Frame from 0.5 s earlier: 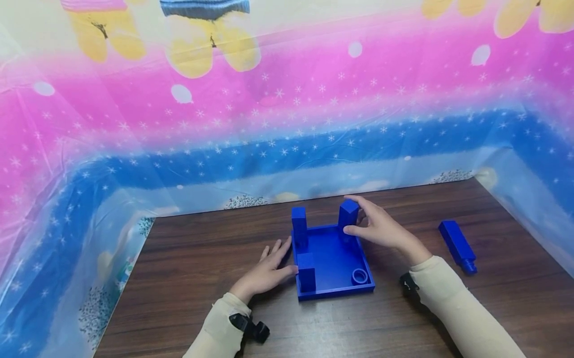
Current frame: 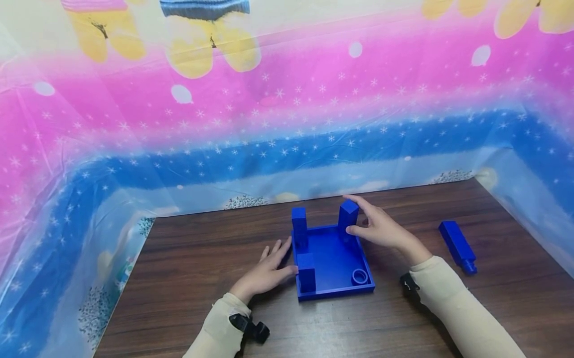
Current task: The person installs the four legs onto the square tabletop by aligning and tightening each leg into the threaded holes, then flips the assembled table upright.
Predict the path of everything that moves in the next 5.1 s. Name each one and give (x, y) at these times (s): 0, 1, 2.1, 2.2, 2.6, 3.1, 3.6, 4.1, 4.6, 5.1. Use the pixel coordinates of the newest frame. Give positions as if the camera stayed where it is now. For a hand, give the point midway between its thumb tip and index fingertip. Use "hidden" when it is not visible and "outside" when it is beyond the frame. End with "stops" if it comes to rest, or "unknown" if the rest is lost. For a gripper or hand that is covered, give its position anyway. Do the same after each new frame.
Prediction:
right hand: (337, 210) (335, 210) (337, 216) (336, 217) (334, 209) (334, 211) (344, 212) (370, 214) (394, 215) (413, 224)

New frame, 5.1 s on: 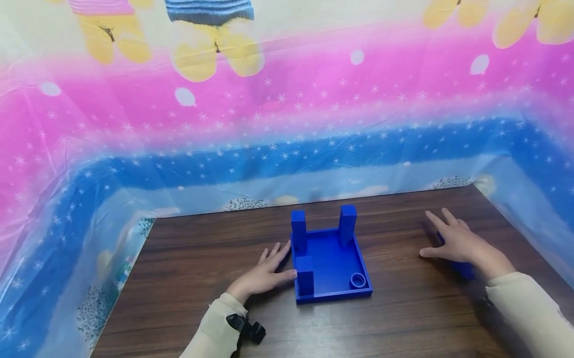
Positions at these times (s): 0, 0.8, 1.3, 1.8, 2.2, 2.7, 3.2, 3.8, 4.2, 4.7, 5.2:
blue square table leg: (457, 257) (445, 255) (440, 254) (427, 255) (408, 249) (383, 246) (363, 249) (357, 255) (358, 258) (357, 264) (357, 264)
right hand: (412, 229) (415, 238) (413, 236) (398, 238) (384, 231) (364, 225) (351, 235) (350, 242) (351, 250) (355, 257) (352, 257)

